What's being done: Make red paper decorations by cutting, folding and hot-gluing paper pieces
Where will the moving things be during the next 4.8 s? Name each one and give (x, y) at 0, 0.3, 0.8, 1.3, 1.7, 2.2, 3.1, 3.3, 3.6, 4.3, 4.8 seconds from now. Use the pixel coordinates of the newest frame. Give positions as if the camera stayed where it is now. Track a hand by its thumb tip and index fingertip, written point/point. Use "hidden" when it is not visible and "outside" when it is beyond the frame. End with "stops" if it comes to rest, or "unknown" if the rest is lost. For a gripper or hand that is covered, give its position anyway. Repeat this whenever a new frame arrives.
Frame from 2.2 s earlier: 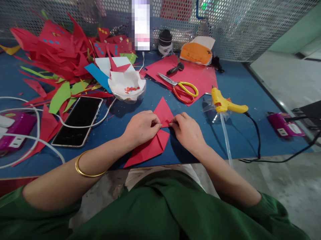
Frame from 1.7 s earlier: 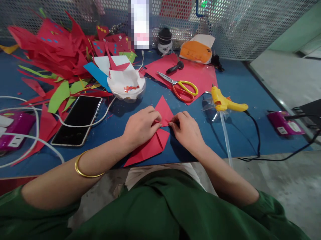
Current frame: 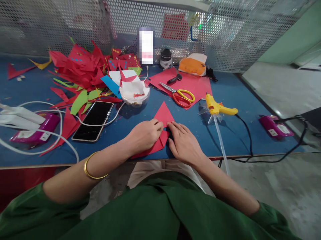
folded red paper piece: (164, 132) (163, 133) (161, 133) (163, 132) (162, 128) (168, 124) (163, 124) (165, 122) (166, 123) (170, 125) (170, 125)
left hand: (159, 134)/(160, 132) (157, 134)/(159, 132) (156, 134)/(159, 130) (156, 133)/(159, 132) (164, 133)/(163, 125) (157, 129)/(160, 118) (158, 130)/(160, 129) (158, 127)/(160, 126) (158, 129)/(158, 129) (156, 126)/(157, 127) (155, 125)/(156, 125)
right hand: (169, 138)/(168, 124) (169, 137)/(168, 125) (164, 139)/(164, 124) (173, 129)/(168, 125) (170, 123)/(169, 124) (181, 131)/(178, 128) (170, 127)/(166, 126) (171, 126)/(168, 123) (172, 126)/(172, 123) (183, 130)/(185, 130) (183, 134)/(179, 130)

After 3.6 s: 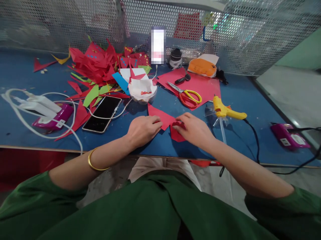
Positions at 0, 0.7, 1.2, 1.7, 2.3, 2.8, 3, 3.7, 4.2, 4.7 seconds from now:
folded red paper piece: (170, 121) (173, 124) (174, 123) (174, 130) (170, 130) stops
left hand: (161, 127)/(161, 127) (160, 123)/(161, 124) (159, 122)/(160, 123) (161, 131)/(160, 131) (160, 130)/(160, 131) (156, 126)/(157, 125) (152, 124)/(154, 122) (155, 125)/(156, 126) (158, 126)/(156, 126) (158, 125)/(156, 126)
right hand: (176, 125)/(176, 122) (186, 130)/(189, 130) (186, 134)/(182, 129) (180, 150)/(181, 145) (171, 130)/(169, 131) (170, 129)/(171, 131) stops

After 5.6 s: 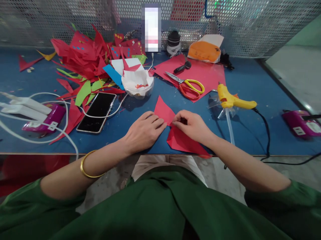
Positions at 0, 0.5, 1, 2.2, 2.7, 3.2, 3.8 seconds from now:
folded red paper piece: (171, 124) (169, 123) (170, 123) (169, 120) (180, 117) (172, 118) (172, 118)
left hand: (162, 130)/(166, 126) (162, 134)/(167, 125) (153, 134)/(155, 124) (160, 119)/(152, 113) (172, 102)/(169, 95) (173, 94)/(168, 99) (174, 98)/(169, 103)
right hand: (175, 123)/(175, 124) (178, 139)/(168, 126) (179, 137)/(169, 127) (179, 136)/(168, 125) (178, 108)/(185, 95) (166, 107)/(168, 100) (173, 100)/(175, 95)

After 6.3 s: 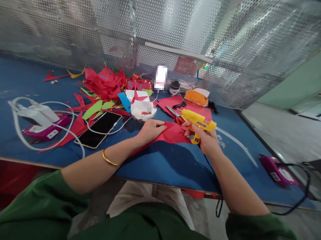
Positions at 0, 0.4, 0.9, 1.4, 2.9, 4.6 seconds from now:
yellow hot glue gun: (198, 121) (187, 132) (185, 133) (186, 133) (184, 134) hidden
right hand: (192, 124)/(187, 126) (181, 137)/(182, 136) (180, 137)/(183, 140) stops

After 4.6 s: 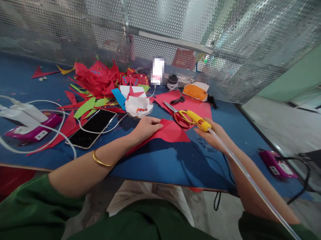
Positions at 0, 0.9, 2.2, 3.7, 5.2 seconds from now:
folded red paper piece: (164, 133) (165, 134) (168, 142) stops
left hand: (164, 127)/(170, 127) (165, 130)/(170, 129) (170, 135)/(168, 139) (168, 134)/(167, 137) (169, 133)/(167, 136)

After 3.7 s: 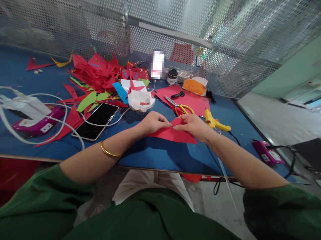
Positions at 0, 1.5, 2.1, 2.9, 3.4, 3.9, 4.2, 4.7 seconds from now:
folded red paper piece: (170, 133) (170, 132) (169, 132) (166, 131) (168, 129) (169, 127) (167, 126) (165, 127)
yellow hot glue gun: (214, 122) (214, 122) (214, 122) (214, 122) (211, 120) (220, 104) (197, 112) (185, 122)
left hand: (171, 125)/(170, 128) (171, 124)/(170, 128) (170, 106)/(172, 115) (166, 124)/(171, 122) (169, 121)/(171, 120) (168, 117)/(169, 118) (166, 116)/(167, 117) (165, 114)/(168, 114)
right hand: (171, 129)/(172, 124) (173, 124)/(175, 122) (180, 128)/(178, 120) (187, 123)/(184, 114) (217, 128)/(210, 120) (209, 111)/(207, 110) (187, 118)/(185, 124) (179, 128)/(182, 129)

